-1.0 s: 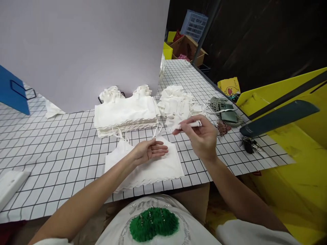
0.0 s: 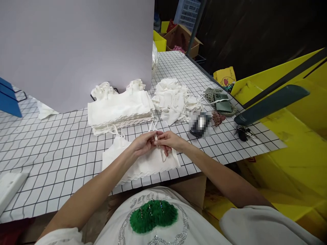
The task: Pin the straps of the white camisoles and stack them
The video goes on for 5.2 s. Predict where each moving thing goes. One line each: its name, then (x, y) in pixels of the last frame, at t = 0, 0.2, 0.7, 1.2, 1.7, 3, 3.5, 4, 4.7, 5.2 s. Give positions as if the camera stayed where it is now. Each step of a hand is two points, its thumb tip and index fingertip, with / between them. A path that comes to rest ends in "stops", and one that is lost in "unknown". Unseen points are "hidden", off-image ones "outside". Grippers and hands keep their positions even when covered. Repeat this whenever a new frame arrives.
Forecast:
white camisole: (142, 161) (141, 162) (141, 159) (140, 155) (140, 155) (140, 159) (140, 159) (139, 157) (139, 162) (139, 162)
left hand: (157, 131)/(161, 133) (153, 130)/(157, 132) (148, 122)/(147, 126) (153, 124)/(152, 126) (152, 131)/(150, 131) (152, 146)/(150, 147) (152, 146)/(149, 148) (151, 145)/(148, 148) (141, 137)/(140, 132) (148, 132)/(149, 129)
right hand: (153, 145)/(158, 146) (160, 168)/(166, 166) (157, 120)/(157, 125) (155, 118)/(157, 115) (152, 126)/(153, 128) (153, 140)/(156, 143) (151, 140)/(153, 143) (144, 127)/(149, 127) (168, 106)/(171, 108) (172, 109)/(173, 108)

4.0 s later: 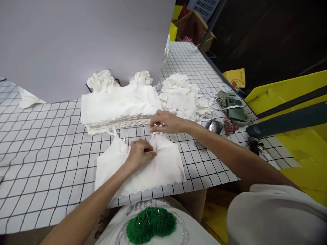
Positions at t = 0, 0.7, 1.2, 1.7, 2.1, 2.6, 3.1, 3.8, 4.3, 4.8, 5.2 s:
white camisole: (141, 167) (140, 182) stops
white camisole: hidden hidden (182, 109) (299, 2) hidden hidden hidden (127, 171) (159, 199) hidden hidden
left hand: (154, 152)/(151, 155) (145, 145)/(145, 138) (158, 144)/(157, 139) (174, 110)/(166, 100) unknown
right hand: (150, 132)/(154, 132) (179, 109)/(181, 111) (183, 113)/(184, 112) unknown

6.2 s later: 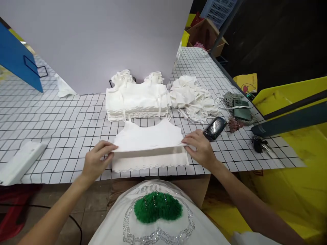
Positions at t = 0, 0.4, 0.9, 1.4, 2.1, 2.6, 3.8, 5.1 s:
white camisole: (149, 138) (150, 148) (149, 149) (150, 148) (147, 149) stops
left hand: (113, 149)/(119, 148) (111, 163)/(120, 161) (117, 152)/(123, 144) (126, 111)/(119, 112) (112, 107)/(114, 106) (132, 130)/(136, 133) (132, 128)/(133, 128) (133, 136)/(133, 135)
right hand: (184, 141)/(181, 143) (189, 154)/(183, 157) (179, 158)/(175, 142) (137, 109)/(132, 108) (114, 72)/(117, 75) (134, 85)/(139, 86) (134, 163)/(141, 163) (134, 134)/(134, 135)

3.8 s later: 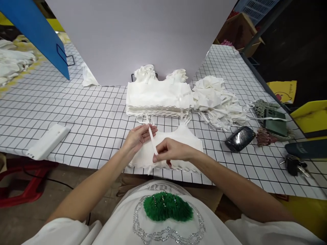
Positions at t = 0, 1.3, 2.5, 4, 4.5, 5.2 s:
left hand: (151, 125)/(152, 125) (153, 133)/(154, 133) (153, 138)/(151, 140) (146, 143)/(142, 145) (144, 141)/(143, 134) (186, 110)/(183, 107)
right hand: (153, 162)/(159, 163) (155, 131)/(154, 133) (155, 132)/(156, 137) (158, 106)/(154, 106) (159, 109)/(152, 100) (184, 99)/(186, 101)

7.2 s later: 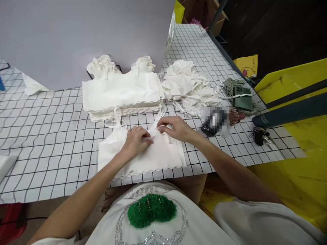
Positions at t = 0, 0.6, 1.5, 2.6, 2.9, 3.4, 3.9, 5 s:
left hand: (151, 141)/(149, 139) (153, 142)/(153, 143) (153, 141)/(151, 144) (153, 140)/(151, 137) (162, 123)/(159, 108) (157, 106)/(159, 110) (160, 102)/(158, 99) (139, 104)/(139, 105)
right hand: (160, 128)/(159, 131) (156, 134)/(157, 139) (155, 136)/(155, 140) (158, 104)/(158, 104) (158, 115)/(165, 112) (160, 97)/(163, 104) (154, 175)/(146, 152) outside

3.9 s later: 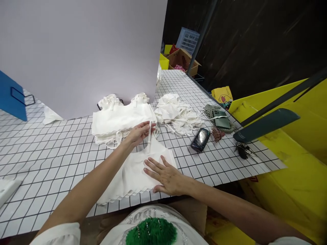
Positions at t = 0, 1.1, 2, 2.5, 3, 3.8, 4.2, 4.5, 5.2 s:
white camisole: hidden (193, 81) (141, 108) (144, 142) (134, 134) (112, 129) (118, 133) (123, 138) (121, 121)
left hand: (153, 126)/(151, 123) (137, 128)/(137, 128) (94, 97)/(103, 106) (102, 115)/(131, 116) (111, 77)/(124, 78) (119, 112)/(118, 104) (69, 82)/(110, 93) (117, 111)/(120, 111) (74, 111)/(80, 109)
right hand: (151, 194)/(143, 170) (211, 30)/(209, 39) (177, 42)/(174, 65) (141, 40)/(150, 66) (153, 51)/(159, 84) (110, 82)/(121, 88) (90, 98)/(96, 102) (132, 99)/(130, 99) (151, 83)/(149, 75)

